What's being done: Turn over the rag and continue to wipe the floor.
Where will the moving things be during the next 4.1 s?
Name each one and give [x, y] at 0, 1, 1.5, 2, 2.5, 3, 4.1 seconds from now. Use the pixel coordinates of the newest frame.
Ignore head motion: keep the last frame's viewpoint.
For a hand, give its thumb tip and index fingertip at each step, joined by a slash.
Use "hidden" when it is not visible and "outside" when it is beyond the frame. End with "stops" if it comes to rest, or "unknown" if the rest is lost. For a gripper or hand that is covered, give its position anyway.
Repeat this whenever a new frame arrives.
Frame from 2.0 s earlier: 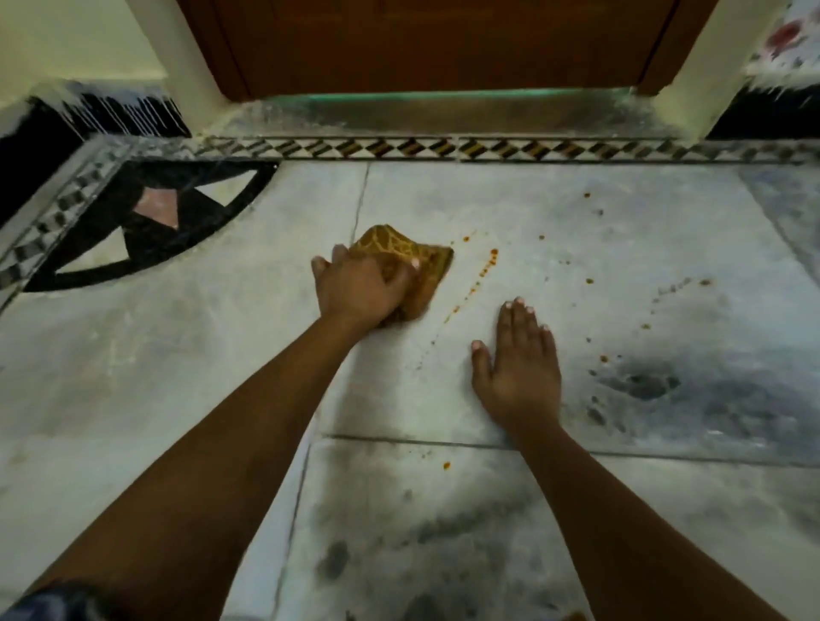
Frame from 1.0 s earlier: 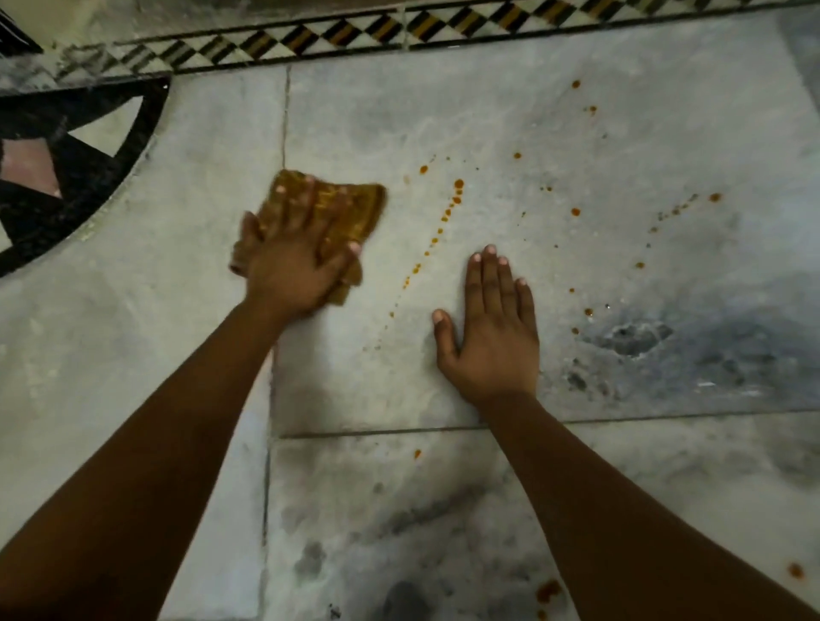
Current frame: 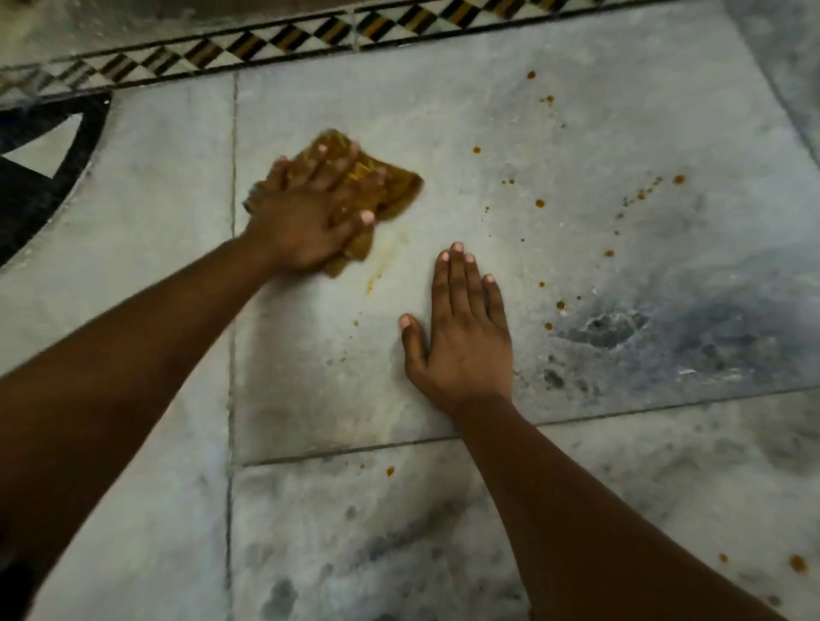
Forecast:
mustard-yellow patterned rag: [334, 198] [272, 334] [273, 364] [304, 336] [406, 288] [446, 240] [502, 200]
left hand: [368, 210]/[370, 157] [314, 350]/[306, 285] [321, 370]/[305, 304] [353, 336]/[332, 283] [457, 300]/[434, 237] [500, 246]/[484, 186] [550, 217]/[542, 162]
right hand: [409, 313]/[448, 251] [422, 308]/[459, 248] [425, 303]/[462, 247] [515, 324]/[542, 256] [652, 295]/[690, 246] [649, 294]/[693, 243] [646, 292]/[692, 245]

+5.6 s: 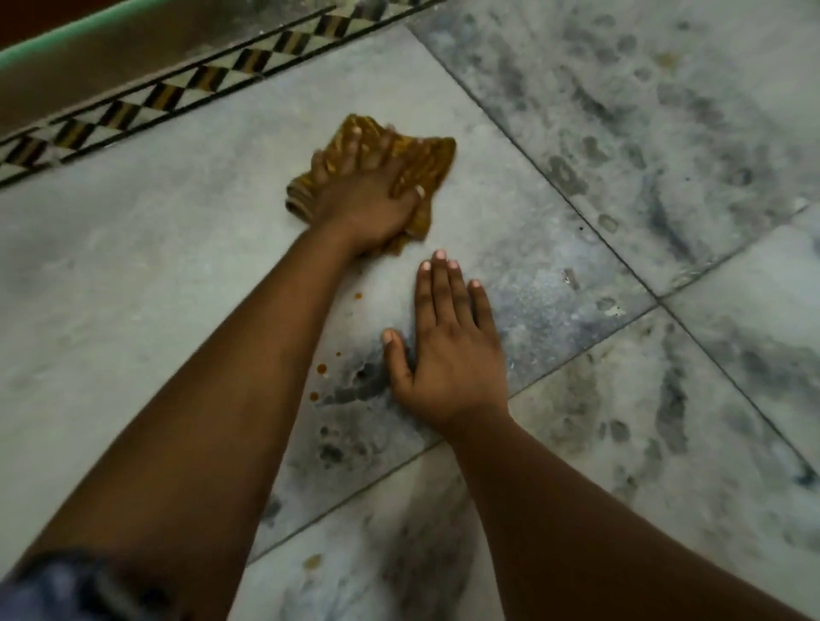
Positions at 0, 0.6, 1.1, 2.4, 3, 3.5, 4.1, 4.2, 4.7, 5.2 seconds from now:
mustard-yellow patterned rag: [373, 181] [304, 259] [278, 353] [103, 440] [302, 301] [303, 260] [228, 333] [251, 382] outside outside
left hand: [419, 180]/[412, 131] [351, 266]/[341, 210] [324, 357]/[316, 298] [158, 398]/[108, 369] [365, 288]/[333, 237] [366, 252]/[332, 200] [288, 318]/[263, 267] [308, 383]/[293, 321] outside outside
right hand: [390, 325]/[429, 261] [389, 330]/[428, 260] [397, 332]/[433, 259] [440, 347]/[478, 275] [455, 336]/[498, 271] [455, 336]/[493, 270] [447, 337]/[491, 273] [447, 343]/[490, 275] [376, 545]/[399, 399] outside/[407, 538]

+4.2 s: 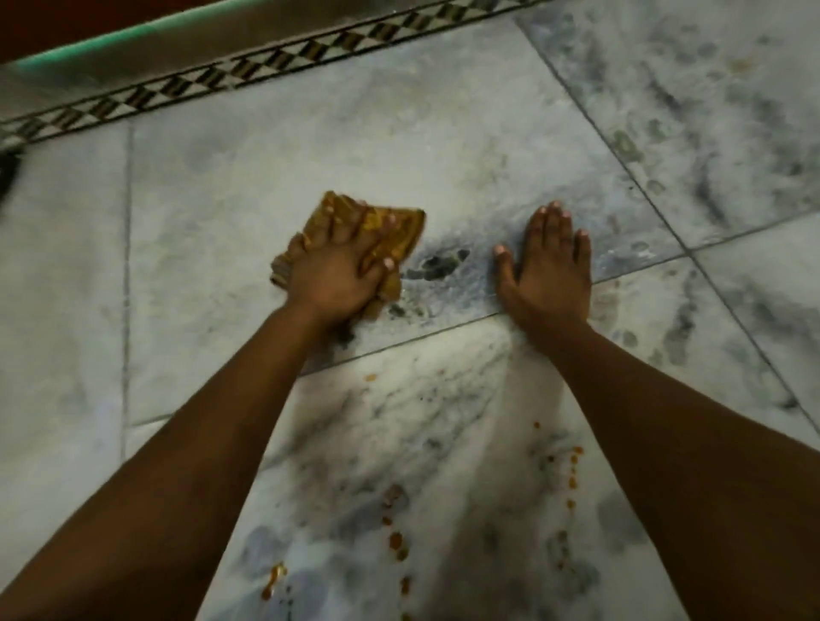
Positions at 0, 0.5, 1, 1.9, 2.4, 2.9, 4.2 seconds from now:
mustard-yellow patterned rag: [350, 250] [155, 416] [173, 534] [256, 416] [224, 479] [213, 549] [254, 484]
left hand: [391, 258]/[387, 215] [150, 402]/[168, 349] [186, 522]/[167, 464] [301, 410]/[281, 358] [282, 485]/[259, 419] [271, 554]/[251, 477] [293, 487]/[281, 426]
right hand: [502, 249]/[547, 209] [436, 326]/[461, 266] [426, 441]/[445, 375] [429, 442]/[450, 377] [426, 443]/[449, 378] [429, 505]/[455, 427] [466, 455]/[470, 390]

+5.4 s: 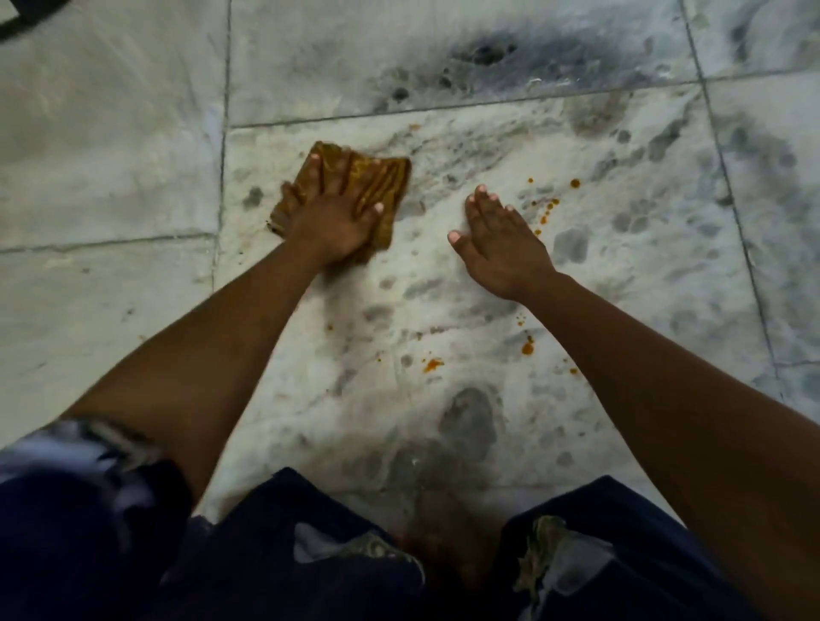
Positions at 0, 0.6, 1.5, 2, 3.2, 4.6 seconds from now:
mustard-yellow patterned rag: [343, 198] [308, 238] [255, 377] [279, 437] [379, 347] [480, 259]
left hand: [380, 203]/[371, 159] [348, 240]/[333, 197] [284, 398]/[289, 344] [307, 465]/[320, 413] [418, 368]/[406, 314] [522, 284]/[518, 232]
right hand: [454, 233]/[472, 195] [440, 265]/[460, 218] [429, 284]/[454, 233] [427, 286]/[454, 233] [597, 311]/[633, 267] [601, 292]/[627, 245]

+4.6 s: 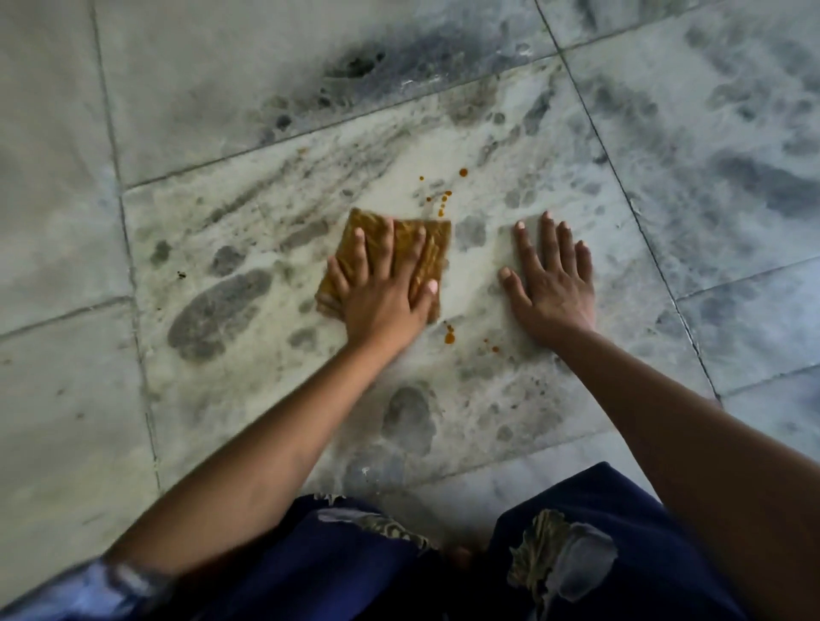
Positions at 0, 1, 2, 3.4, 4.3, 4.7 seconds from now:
mustard-yellow patterned rag: [387, 264] [428, 152] [410, 189] [378, 391] [518, 348] [550, 258]
left hand: [431, 278]/[417, 230] [476, 158]/[463, 117] [454, 188]/[447, 157] [406, 418]/[405, 364] [548, 384]/[571, 337] [596, 288]/[607, 237]
right hand: [504, 269]/[521, 220] [501, 271]/[523, 218] [522, 273]/[549, 222] [575, 339]/[600, 284] [622, 335]/[652, 291] [646, 358]/[681, 312]

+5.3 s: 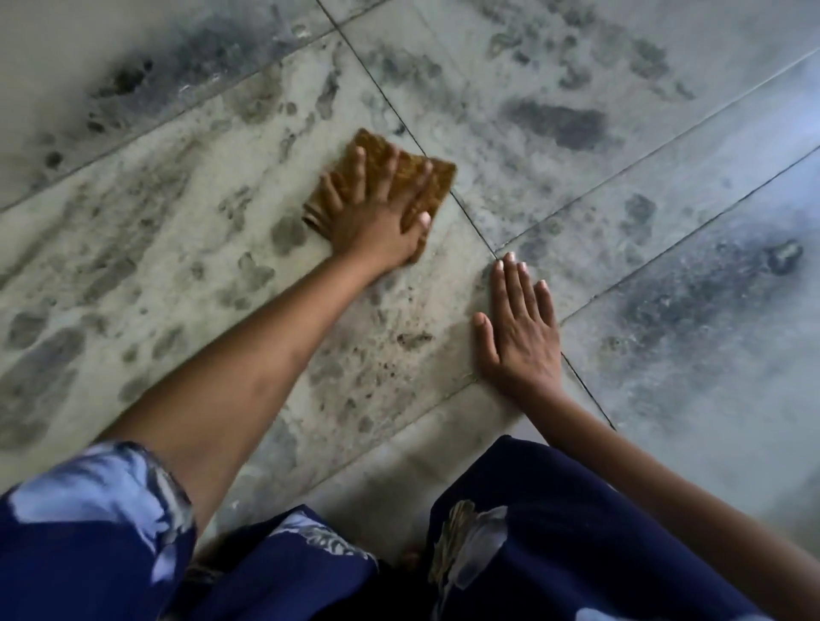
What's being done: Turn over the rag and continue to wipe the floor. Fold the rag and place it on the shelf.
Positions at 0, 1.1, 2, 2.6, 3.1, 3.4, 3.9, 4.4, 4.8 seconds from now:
mustard-yellow patterned rag: [381, 196] [144, 355] [165, 290] [269, 415] [57, 224] outside hidden hidden hidden
left hand: [428, 213]/[427, 162] [194, 350]/[165, 310] [216, 295]/[195, 257] [247, 398]/[245, 370] outside/[52, 187] outside unknown
right hand: [481, 312]/[502, 260] [385, 299]/[401, 241] [383, 300]/[400, 240] [351, 323]/[364, 255] [85, 174]/[106, 102] outside unknown

